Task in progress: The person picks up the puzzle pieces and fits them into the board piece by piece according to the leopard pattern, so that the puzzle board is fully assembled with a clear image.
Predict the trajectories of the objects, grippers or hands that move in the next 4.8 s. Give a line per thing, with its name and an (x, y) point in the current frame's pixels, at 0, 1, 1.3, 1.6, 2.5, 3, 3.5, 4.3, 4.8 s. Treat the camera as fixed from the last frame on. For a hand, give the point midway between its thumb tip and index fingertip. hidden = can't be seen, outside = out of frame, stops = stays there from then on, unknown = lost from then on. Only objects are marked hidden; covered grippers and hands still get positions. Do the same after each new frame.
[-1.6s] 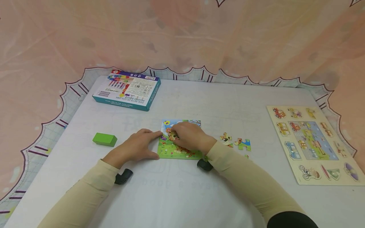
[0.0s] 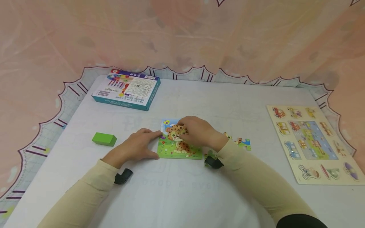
leopard face puzzle piece: (228, 136) (228, 136) (228, 136) (226, 140) (222, 138) (217, 136) (206, 135) (186, 135) (182, 136)
right hand: (175, 131) (214, 134) (221, 137) (225, 140) (221, 139) (216, 135) (206, 134) (187, 136) (182, 136)

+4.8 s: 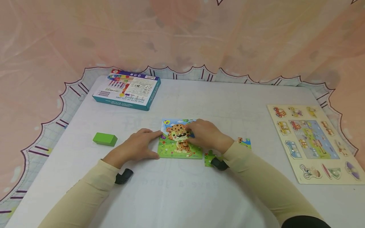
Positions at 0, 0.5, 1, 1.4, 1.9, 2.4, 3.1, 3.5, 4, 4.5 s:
right hand: (183, 136) (180, 136) (179, 137) (177, 136) (177, 137) (177, 136) (181, 133) (206, 128) (225, 134) (238, 141)

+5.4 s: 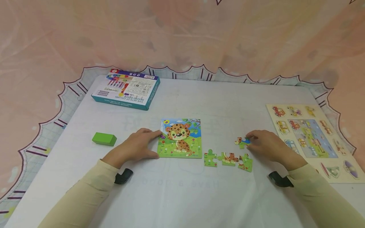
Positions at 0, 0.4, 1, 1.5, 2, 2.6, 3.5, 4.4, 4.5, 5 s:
blue and green puzzle piece: (242, 142) (242, 142) (236, 139) (230, 139) (224, 139) (217, 139) (202, 140) (194, 138) stops
right hand: (242, 143) (241, 142) (236, 141) (230, 140) (224, 140) (216, 140) (203, 141) (194, 140) (194, 140) (191, 138)

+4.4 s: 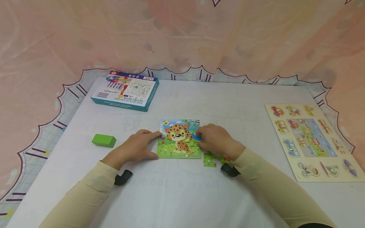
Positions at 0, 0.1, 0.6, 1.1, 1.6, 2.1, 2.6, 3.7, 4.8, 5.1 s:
green grass corner puzzle piece: (210, 160) (210, 160) (210, 160) (210, 160) (210, 160) (210, 160) (210, 160) (210, 159) (206, 150) (203, 149)
right hand: (194, 141) (193, 140) (190, 138) (189, 137) (188, 138) (189, 139) (192, 138) (209, 158) (208, 151) (205, 149)

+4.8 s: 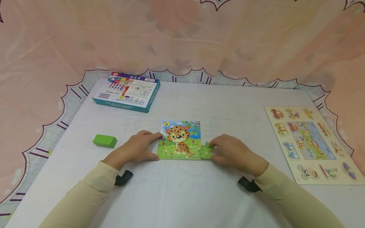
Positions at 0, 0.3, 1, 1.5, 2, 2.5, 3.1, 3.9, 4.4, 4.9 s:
green grass corner puzzle piece: (206, 151) (203, 151) (193, 150) (184, 149) (177, 150) (173, 149) (170, 149) (167, 150) stops
right hand: (208, 152) (205, 151) (194, 150) (184, 151) (179, 151) (175, 149) (171, 148) (167, 149) stops

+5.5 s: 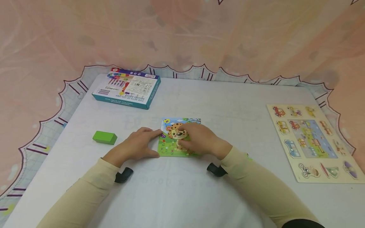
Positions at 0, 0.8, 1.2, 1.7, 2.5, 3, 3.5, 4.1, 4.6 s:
leopard paws puzzle piece: (232, 157) (232, 157) (232, 157) (228, 159) (225, 154) (218, 150) (215, 149) (212, 147) (202, 147)
right hand: (175, 137) (203, 134) (214, 138) (220, 148) (219, 149) (214, 149) (212, 148) (210, 146) (199, 146)

